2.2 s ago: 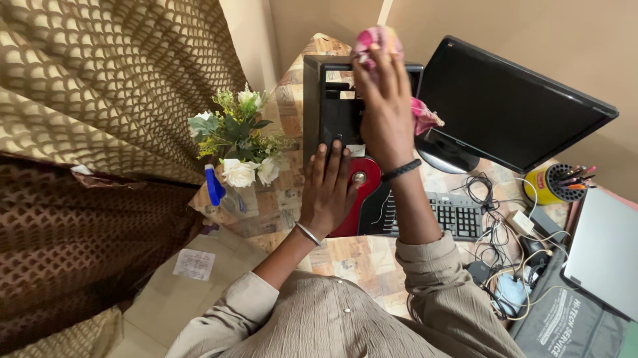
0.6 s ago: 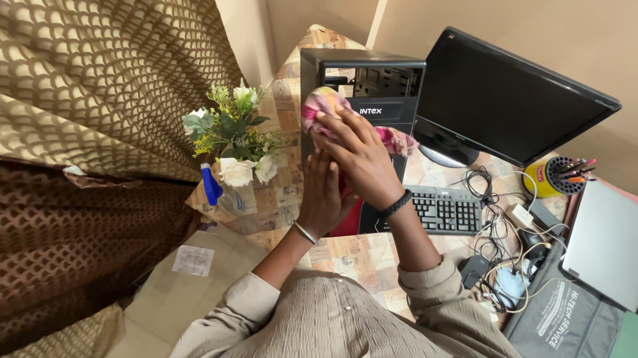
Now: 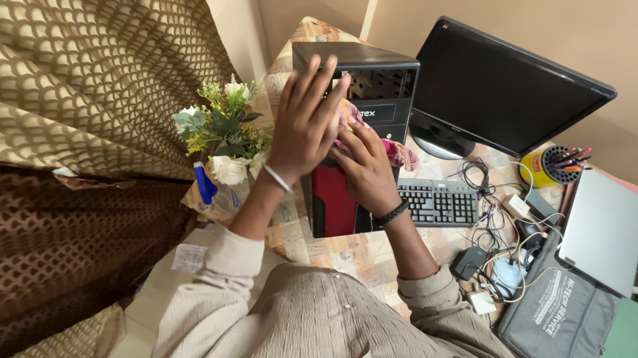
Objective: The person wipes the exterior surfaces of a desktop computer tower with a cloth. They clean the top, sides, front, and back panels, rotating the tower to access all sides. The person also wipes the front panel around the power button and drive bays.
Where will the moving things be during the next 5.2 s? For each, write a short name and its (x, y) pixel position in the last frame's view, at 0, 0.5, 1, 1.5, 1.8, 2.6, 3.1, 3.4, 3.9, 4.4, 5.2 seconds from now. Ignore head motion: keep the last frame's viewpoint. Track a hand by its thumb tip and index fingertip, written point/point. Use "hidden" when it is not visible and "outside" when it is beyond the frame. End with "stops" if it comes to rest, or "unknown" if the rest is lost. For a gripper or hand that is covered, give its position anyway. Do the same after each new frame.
black and red computer tower: (352, 137) (350, 133) (351, 137) (354, 136) (356, 136) (354, 137) (353, 128) (350, 123) (351, 123) (349, 121) (350, 115)
pink checked cloth: (354, 121) (371, 110) (335, 122) (387, 104) (357, 136) (372, 127) (347, 119) (365, 118) (328, 140) (329, 119) (346, 142)
left hand: (337, 109)/(344, 75) (340, 84)/(345, 50) (333, 82)/(344, 52) (349, 94)/(356, 54) (345, 97)/(355, 79) (340, 99)/(353, 84) (341, 84)/(350, 71) (337, 76)/(348, 65) (338, 71)/(349, 60) (335, 69)/(347, 59) (339, 83)/(353, 72)
right hand: (346, 159)/(328, 146) (364, 160)/(353, 128) (326, 159)/(310, 135) (375, 149)/(370, 115) (357, 175)/(344, 150) (364, 169)/(358, 139) (347, 161)/(335, 133) (364, 163)/(351, 133) (338, 179)/(317, 152) (333, 158)/(319, 131) (350, 184)/(335, 156)

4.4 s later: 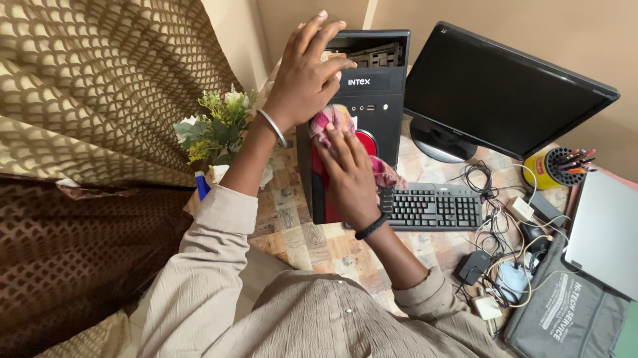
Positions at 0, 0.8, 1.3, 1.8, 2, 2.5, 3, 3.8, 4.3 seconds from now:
pink checked cloth: (332, 126) (349, 149) (357, 140) (346, 141) (338, 156) (338, 157) (345, 152) (326, 145) (334, 152)
left hand: (337, 76)/(349, 67) (341, 91)/(355, 79) (339, 89)/(352, 79) (341, 90)/(353, 81) (343, 93)/(355, 80) (341, 98)/(357, 84) (347, 91)/(359, 78) (344, 91)/(357, 78) (343, 95)/(357, 84)
right hand: (336, 165)/(321, 138) (353, 190)/(338, 162) (354, 180)/(342, 152) (349, 183)/(335, 154) (345, 195)/(329, 167) (345, 196)/(329, 170) (351, 193)/(333, 164) (333, 184)/(318, 158) (340, 191)/(323, 164)

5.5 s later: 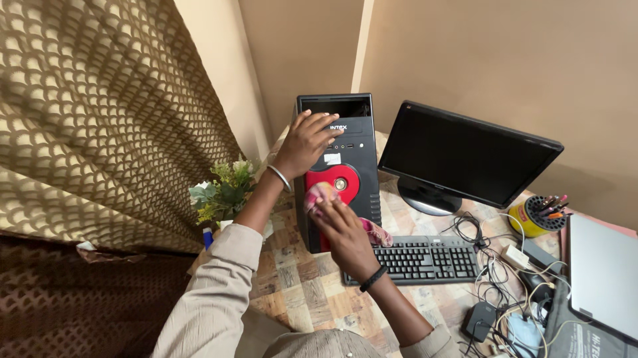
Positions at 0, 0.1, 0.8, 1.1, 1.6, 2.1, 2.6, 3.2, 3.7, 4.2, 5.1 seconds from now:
black and red computer tower: (337, 171) (338, 171) (337, 170) (337, 169) (337, 167) (337, 164) (337, 157) stops
pink checked cloth: (323, 200) (321, 206) (335, 209) (324, 216) (316, 213) (324, 211) (315, 216) (318, 213) (315, 220) (345, 192) (359, 177)
left hand: (330, 141)/(340, 131) (330, 141)/(341, 131) (330, 139)/(341, 130) (329, 138)/(340, 129) (329, 137)/(341, 129) (334, 140)/(341, 125) (346, 145)/(349, 118) stops
right hand: (336, 234)/(315, 210) (338, 239)/(313, 217) (344, 241)/(325, 220) (338, 249)/(315, 228) (333, 244)/(310, 225) (336, 242)/(316, 223) (332, 251)/(307, 229) (333, 256)/(314, 229) (330, 252)/(309, 236) (358, 224)/(339, 203) (364, 212)/(350, 188)

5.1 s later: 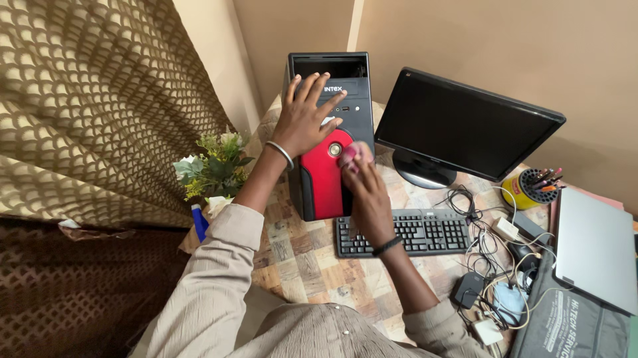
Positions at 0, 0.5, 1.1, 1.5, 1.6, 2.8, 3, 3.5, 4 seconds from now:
black and red computer tower: (331, 135) (332, 135) (330, 125) (331, 124) (330, 123) (339, 146) (336, 144) (337, 151) (341, 146)
pink checked cloth: (357, 157) (346, 152) (345, 161) (317, 189) (313, 184) (354, 186) (368, 178) (398, 169) (373, 156)
left hand: (340, 119)/(343, 91) (339, 117)/(345, 90) (345, 109)/(341, 75) (345, 109)/(342, 75) (345, 109)/(342, 75) (315, 79)/(314, 53) (312, 85)/(313, 61) (338, 122)/(335, 80) (356, 120)/(338, 59)
right hand: (361, 194)/(347, 170) (353, 186)/(336, 162) (350, 196)/(334, 172) (331, 230)/(312, 205) (329, 220)/(306, 199) (353, 215)/(345, 199) (372, 209)/(359, 191) (400, 201)/(391, 177) (368, 192)/(358, 165)

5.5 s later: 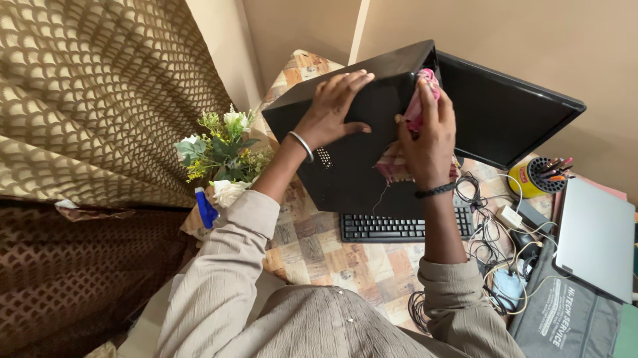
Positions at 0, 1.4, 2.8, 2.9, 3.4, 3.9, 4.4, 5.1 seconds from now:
black and red computer tower: (359, 134) (375, 156) (362, 151) (363, 151) (360, 150) stops
pink checked cloth: (419, 109) (443, 162) (427, 157) (426, 157) (392, 139) (410, 123) (401, 127) (380, 140)
left hand: (372, 135)/(371, 74) (334, 116)/(322, 93) (341, 116)/(334, 93) (341, 116)/(334, 92) (339, 118)/(337, 92) (333, 119)/(346, 93) (345, 140)/(365, 108) (340, 145)/(361, 107)
right hand: (400, 118)/(421, 80) (438, 139)/(463, 121) (432, 133)/(447, 119) (431, 133)/(449, 119) (384, 164)/(381, 136) (397, 147)/(403, 116) (382, 154)/(384, 127) (367, 163)/(371, 139)

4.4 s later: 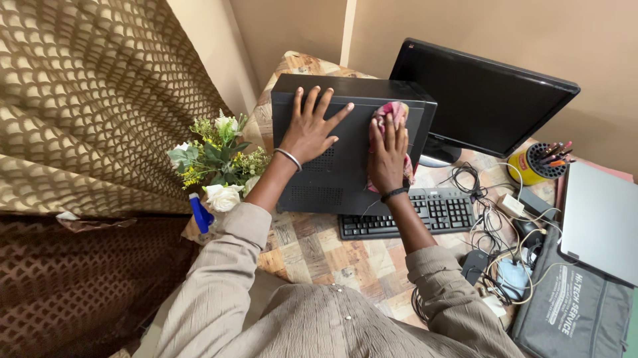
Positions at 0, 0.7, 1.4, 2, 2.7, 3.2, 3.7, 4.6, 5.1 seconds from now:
pink checked cloth: (391, 120) (372, 135) (406, 124) (371, 139) (377, 115) (366, 112) (363, 115) (339, 133) (340, 116)
left hand: (336, 138)/(353, 104) (332, 143)/(349, 103) (331, 148)/(347, 104) (332, 149)/(343, 99) (331, 148)/(342, 101) (332, 149)/(343, 102) (324, 153)/(295, 118) (306, 156)/(280, 137) (305, 155)/(280, 137)
right hand: (374, 149)/(374, 121) (361, 158)/(363, 134) (388, 141)/(399, 116) (363, 161)/(362, 136) (363, 139)/(364, 110) (357, 123)/(359, 91) (356, 125)/(360, 94) (339, 162)/(328, 135) (335, 140)/(328, 111)

